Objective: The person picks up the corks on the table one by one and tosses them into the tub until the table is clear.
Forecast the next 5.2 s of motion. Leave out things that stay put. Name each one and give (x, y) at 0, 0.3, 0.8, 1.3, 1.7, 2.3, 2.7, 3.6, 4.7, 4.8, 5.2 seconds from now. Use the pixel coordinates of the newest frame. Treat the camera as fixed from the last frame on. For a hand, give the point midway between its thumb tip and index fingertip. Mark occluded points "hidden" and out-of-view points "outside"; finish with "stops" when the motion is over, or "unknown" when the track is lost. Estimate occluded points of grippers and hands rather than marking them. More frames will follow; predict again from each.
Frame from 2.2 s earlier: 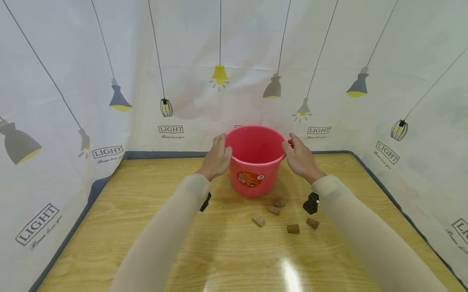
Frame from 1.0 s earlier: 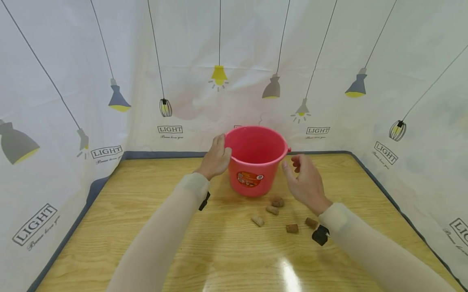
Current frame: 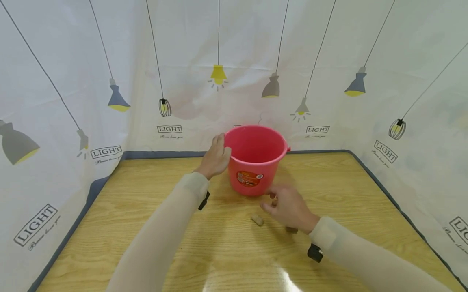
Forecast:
pale beige cork: (257, 219) (257, 219) (257, 219) (255, 219) (255, 217) (259, 206) (260, 202) (261, 179) (262, 153) (262, 151) (262, 147)
right hand: (261, 198) (260, 205) (259, 215) (259, 217) (258, 215) (259, 208) (260, 203) (262, 182) (263, 156) (263, 154) (263, 150)

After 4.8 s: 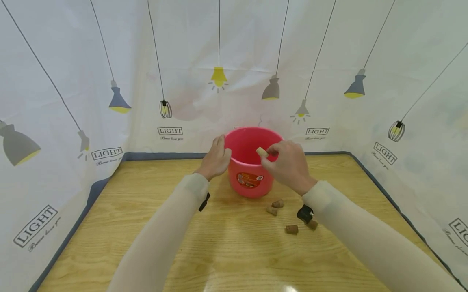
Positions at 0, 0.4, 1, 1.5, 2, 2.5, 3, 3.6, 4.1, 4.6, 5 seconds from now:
right hand: (264, 155) (264, 151) (262, 155) (263, 152) (264, 150) (267, 153) (270, 160) (273, 165) (277, 171) (279, 180) (279, 189)

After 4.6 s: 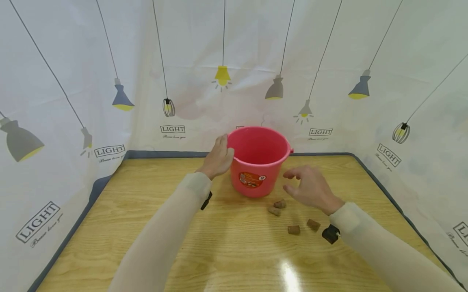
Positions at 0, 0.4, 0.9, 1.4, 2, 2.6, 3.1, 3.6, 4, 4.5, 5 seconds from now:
brown cork: (280, 204) (280, 204) (280, 204) (280, 204) (279, 204) (280, 204) (281, 195) (281, 190) (280, 185) (277, 177) (276, 165)
right hand: (282, 180) (281, 189) (278, 195) (280, 197) (280, 199) (279, 199) (277, 194) (280, 189) (278, 185) (272, 177) (273, 166)

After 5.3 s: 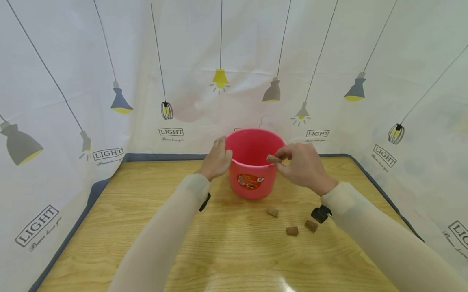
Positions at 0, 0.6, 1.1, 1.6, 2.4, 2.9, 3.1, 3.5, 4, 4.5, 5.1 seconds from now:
brown cork: (273, 160) (274, 152) (271, 150) hidden hidden hidden hidden hidden hidden hidden hidden
right hand: (271, 160) (272, 154) (268, 152) (266, 149) (266, 152) (268, 155) (270, 156) (273, 162) (273, 172) (270, 185) (269, 193)

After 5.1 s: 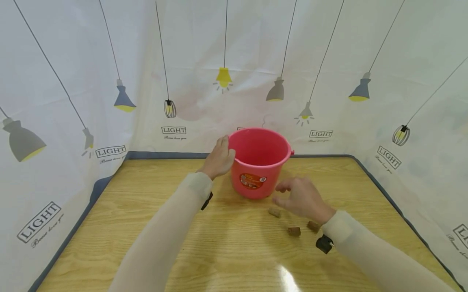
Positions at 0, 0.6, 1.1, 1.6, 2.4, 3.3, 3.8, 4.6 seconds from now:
tan cork: (274, 212) (274, 212) (274, 212) (273, 211) (273, 211) (277, 203) (275, 196) (275, 187)
right hand: (272, 193) (271, 200) (272, 204) (272, 207) (273, 211) (273, 201) (273, 196) (273, 187)

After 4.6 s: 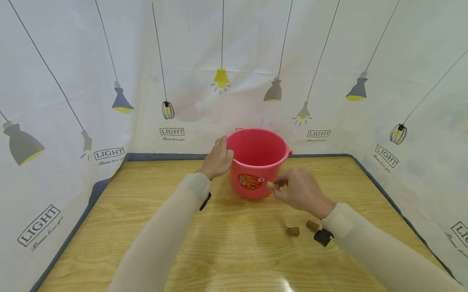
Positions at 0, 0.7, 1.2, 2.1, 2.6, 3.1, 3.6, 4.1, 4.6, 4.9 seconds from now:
tan cork: (273, 187) (273, 173) (272, 160) (269, 153) hidden hidden hidden hidden hidden hidden
right hand: (271, 187) (270, 172) (270, 161) (267, 154) (268, 153) (271, 152) (273, 155) (277, 158) (282, 164) (285, 172)

